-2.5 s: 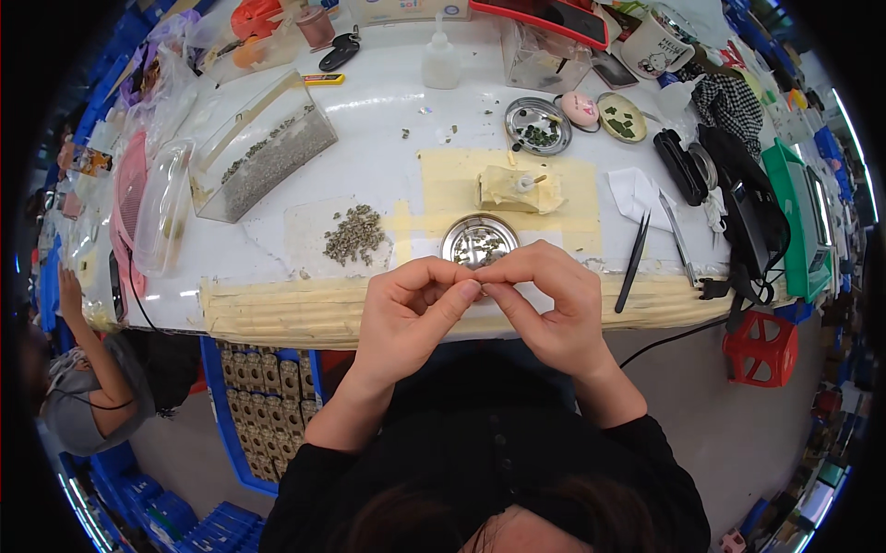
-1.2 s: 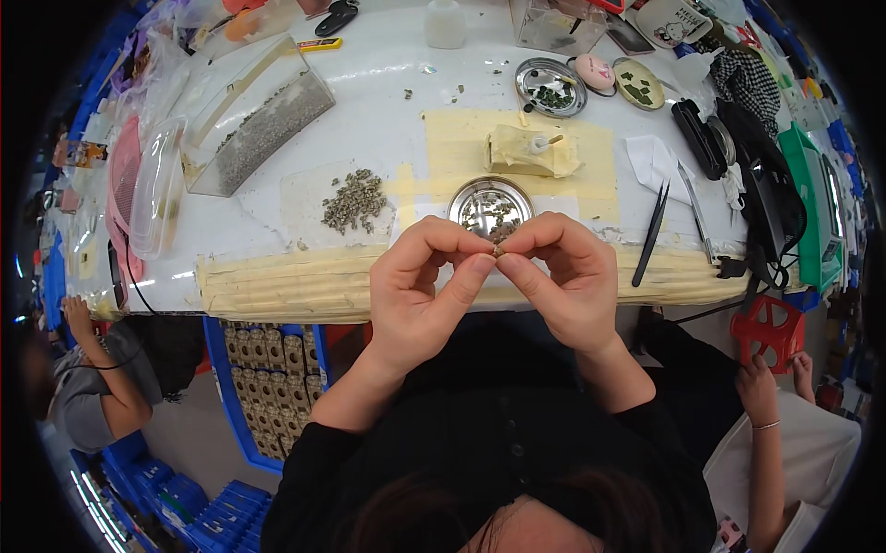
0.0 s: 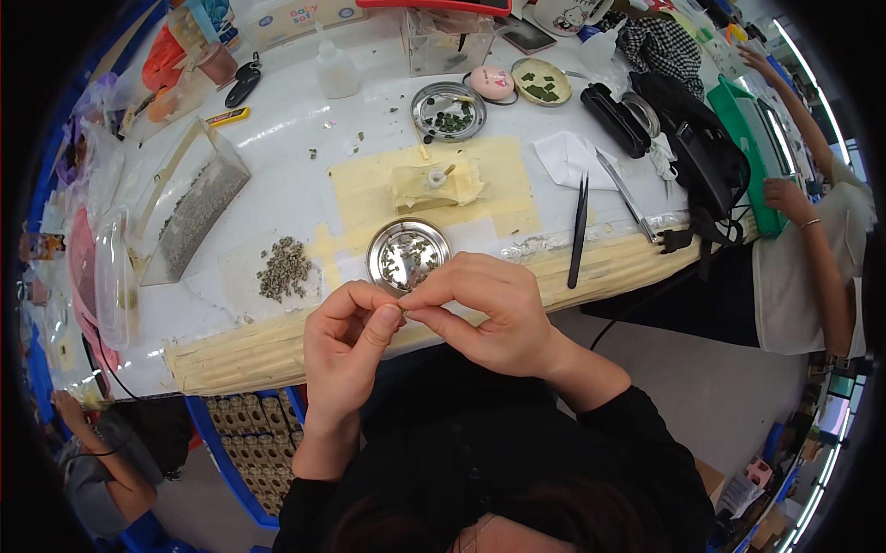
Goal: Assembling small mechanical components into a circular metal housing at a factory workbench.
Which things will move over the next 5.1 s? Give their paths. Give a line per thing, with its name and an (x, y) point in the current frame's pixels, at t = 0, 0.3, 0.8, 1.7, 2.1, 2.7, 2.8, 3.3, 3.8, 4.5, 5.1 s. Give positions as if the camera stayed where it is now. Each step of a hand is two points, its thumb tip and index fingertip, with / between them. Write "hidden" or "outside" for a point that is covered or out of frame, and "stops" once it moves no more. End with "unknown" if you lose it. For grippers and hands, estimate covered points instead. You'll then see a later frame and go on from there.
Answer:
small metal jewelry setting: (401, 308) (399, 312) (409, 302) (408, 297) (408, 299) (408, 339) (403, 350) (378, 375) (321, 322) (381, 283) (386, 284)
left hand: (393, 307)/(394, 309) (388, 308)/(394, 310) (391, 300)/(403, 304) (400, 311)/(402, 293) (401, 315)/(398, 299) (399, 350)/(402, 340) (396, 362)/(401, 356) (364, 375)/(367, 373) (306, 327)/(320, 318) (370, 302)/(377, 282) (369, 301)/(379, 285)
right hand: (419, 312)/(415, 301) (416, 318)/(413, 304) (423, 307)/(414, 293) (422, 290)/(414, 283) (420, 297)/(416, 286) (432, 337)/(420, 328) (432, 354)/(418, 345) (403, 338)/(394, 330) (378, 283)/(377, 280) (390, 278)/(391, 270) (398, 288)/(397, 274)

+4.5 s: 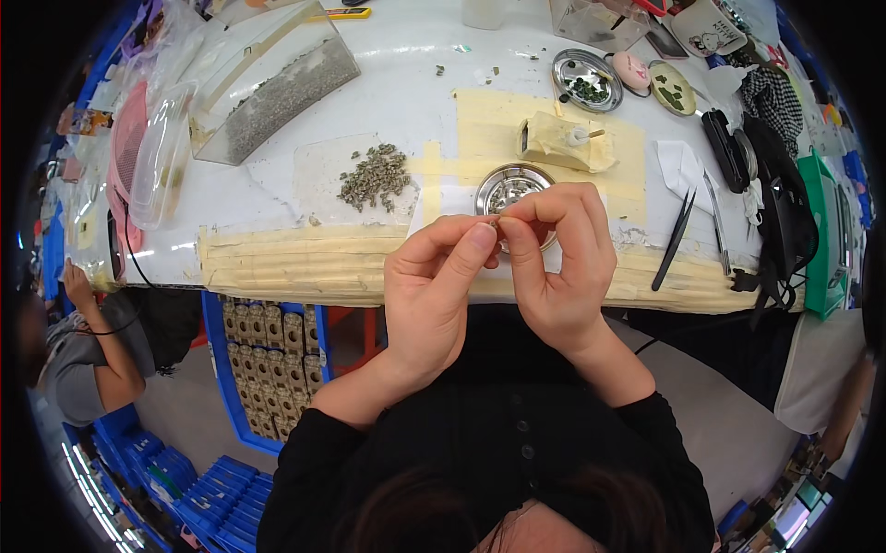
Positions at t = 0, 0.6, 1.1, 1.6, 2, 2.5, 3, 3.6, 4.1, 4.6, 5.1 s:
small metal jewelry setting: (496, 221) (502, 224) (504, 222) (505, 225) (505, 223) (500, 215) (480, 193) (481, 187) (502, 197) stops
thin wooden glue applicator stick: (595, 133) (595, 133) (595, 133) (595, 133) (595, 133) (595, 133) (595, 133) (610, 142) (542, 210) (536, 215) (536, 215)
left hand: (479, 237)/(492, 219) (481, 236)/(495, 223) (490, 242)/(495, 221) (490, 244)/(495, 223) (492, 241)/(495, 219) (488, 233)/(487, 207) (472, 210)/(474, 195) (475, 205)/(475, 191) (494, 217)/(498, 202) stops
right hand: (504, 219)/(513, 211) (510, 233)/(514, 217) (509, 229)/(520, 218) (512, 235)/(518, 223) (513, 232)/(522, 222) (506, 241)/(514, 232) (608, 161)/(617, 147) (621, 152)/(630, 142) (569, 213)/(568, 196) (557, 219)/(558, 202) (553, 218)/(558, 203)

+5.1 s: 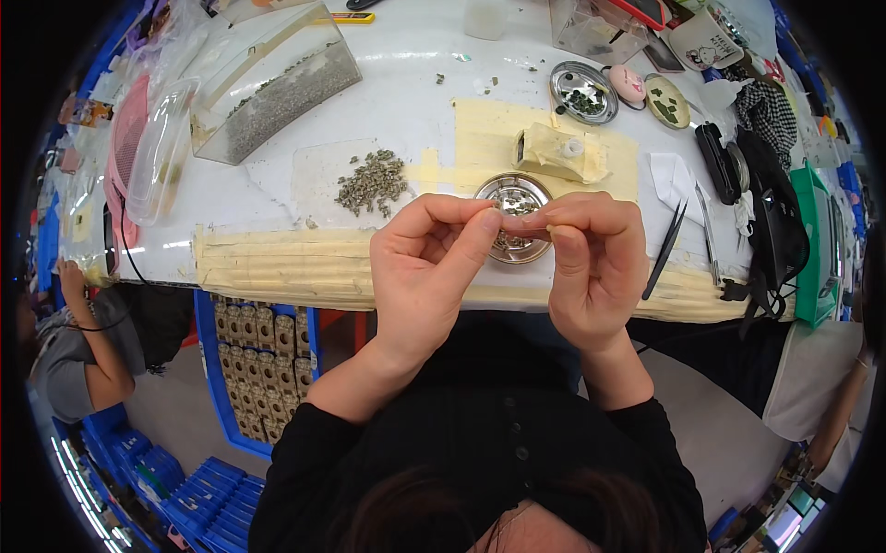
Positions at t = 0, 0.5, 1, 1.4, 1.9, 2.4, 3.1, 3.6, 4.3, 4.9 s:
small metal jewelry setting: (497, 206) (492, 203) (473, 199) (499, 231) (507, 239) (502, 234) (502, 236) (500, 235) (497, 236) (495, 254)
thin wooden glue applicator stick: (530, 224) (603, 182) (590, 148) stops
left hand: (486, 224)/(490, 210) (486, 219)/(486, 205) (465, 219)/(466, 204) (488, 249)/(485, 227) (495, 250)/(496, 234) (486, 245)/(493, 223) (490, 250)/(494, 227) (488, 252)/(489, 234) (486, 253)/(488, 239) (488, 263)/(483, 244)
right hand: (546, 227)/(551, 213) (616, 179)/(614, 174) (589, 164)/(600, 153) (515, 259)/(514, 251) (511, 262)/(509, 255) (527, 246)/(536, 238) (520, 246)/(531, 236) (520, 253)/(525, 231) (526, 264)/(525, 230) (525, 272)/(517, 240)

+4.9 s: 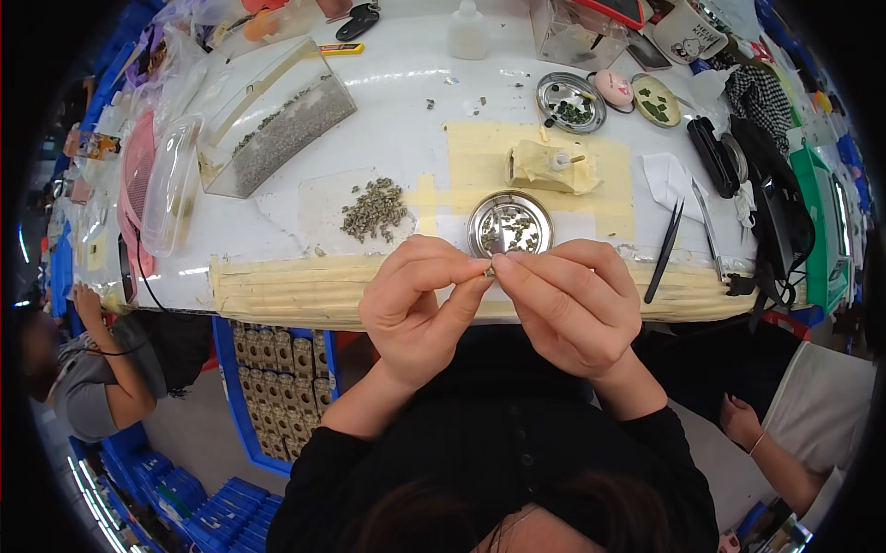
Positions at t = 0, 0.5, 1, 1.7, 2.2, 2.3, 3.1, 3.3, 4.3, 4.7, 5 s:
small metal jewelry setting: (490, 271) (489, 281) (493, 294) (489, 262) (500, 266) (504, 272) (514, 272) (515, 275) (509, 278) (508, 275) (507, 270)
left hand: (485, 280)/(477, 262) (485, 285)/(479, 272) (487, 304)/(484, 287) (476, 274)/(479, 259) (487, 276)/(489, 262) (490, 285)/(493, 271) (500, 288)/(505, 275) (502, 292)/(511, 280) (500, 291)/(505, 278) (497, 283)/(504, 276) (492, 281)/(496, 271)
right hand: (521, 285)/(508, 256) (505, 300)/(497, 276) (510, 310)/(494, 288) (517, 278)/(510, 252) (520, 263)/(516, 246) (520, 264)/(515, 253) (520, 262)/(525, 260) (519, 259)/(521, 264) (514, 266)/(518, 267) (516, 264)/(522, 264) (516, 266)/(515, 257)

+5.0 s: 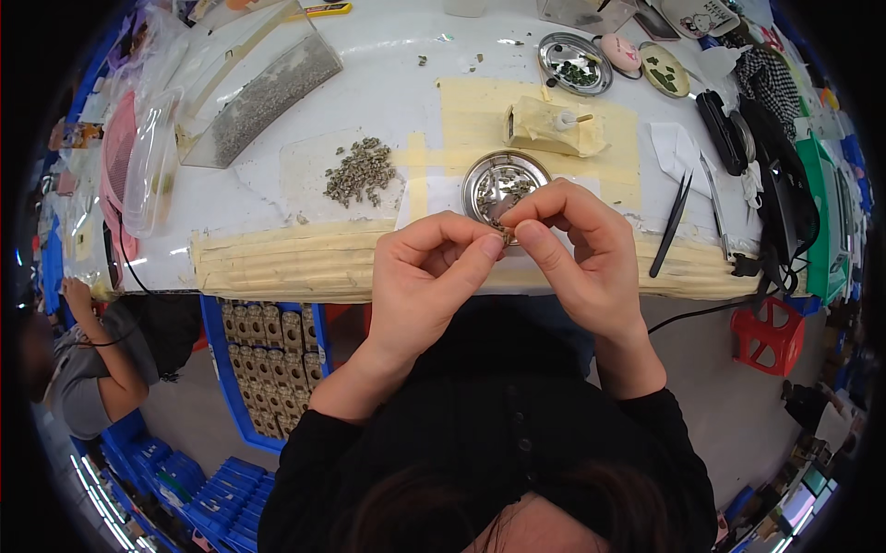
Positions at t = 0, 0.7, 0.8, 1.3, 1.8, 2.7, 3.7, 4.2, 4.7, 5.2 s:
small metal jewelry setting: (507, 236) (504, 235) (503, 239) (502, 258) (487, 247) (436, 232) (561, 216) (551, 229) stops
small metal ring-shaped setting: hidden hidden hidden hidden hidden (591, 224) (622, 212) (581, 226) (555, 229) hidden
left hand: (490, 248)/(494, 237) (491, 245)/(488, 232) (492, 248)/(489, 235) (491, 262)/(487, 246) (473, 252)/(473, 237) (426, 241)/(427, 228) (552, 226)/(557, 216) (537, 243)/(538, 219) (534, 240)/(535, 224) (540, 242)/(538, 231)
right hand: (517, 231)/(516, 222) (516, 240)/(521, 228) (517, 243)/(521, 231) (512, 256)/(519, 247) (515, 255)/(522, 243) (602, 229)/(611, 225) (624, 214)/(628, 209) (588, 232)/(583, 206) (565, 233)/(571, 215) (569, 237)/(574, 219)

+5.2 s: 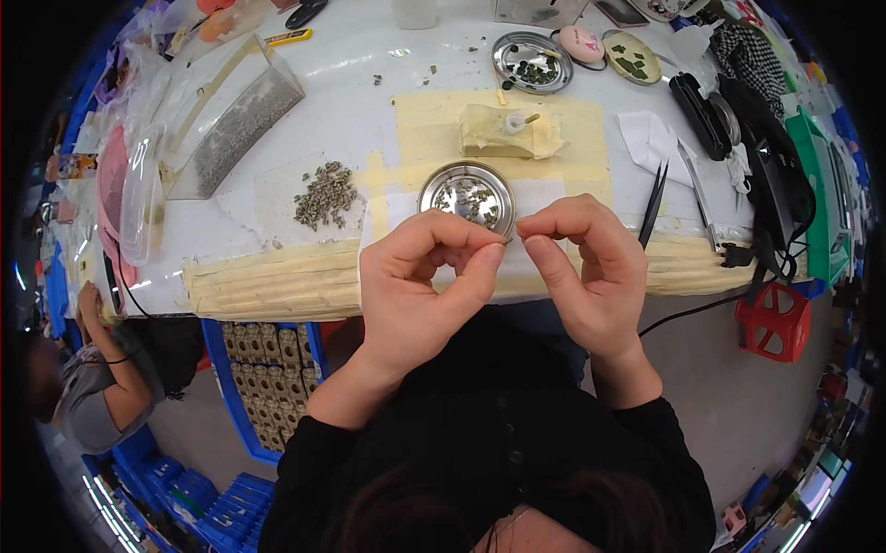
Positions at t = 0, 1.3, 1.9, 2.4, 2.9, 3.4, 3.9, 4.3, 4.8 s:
small metal jewelry setting: (505, 241) (483, 234) (481, 239) (480, 238) (490, 243) (494, 245) (489, 241) (480, 231) (484, 234)
small metal ring-shaped setting: hidden (523, 242) (514, 247) (512, 248) (509, 245) (501, 243) (504, 241) (506, 262) (520, 260)
left hand: (495, 252)/(492, 240) (461, 239)/(484, 211) (456, 240)/(480, 222) (455, 241)/(473, 222) (472, 250)/(480, 225) (478, 256)/(482, 231) (478, 254)/(475, 229) (471, 243)/(471, 217) (469, 243)/(459, 198)
right hand: (525, 244)/(527, 225) (527, 241)/(523, 229) (522, 248)/(514, 238) (521, 249)/(513, 239) (519, 244)/(512, 238) (510, 243)/(508, 235) (510, 239)/(512, 233) (504, 259)/(513, 251) (527, 261)/(532, 249)

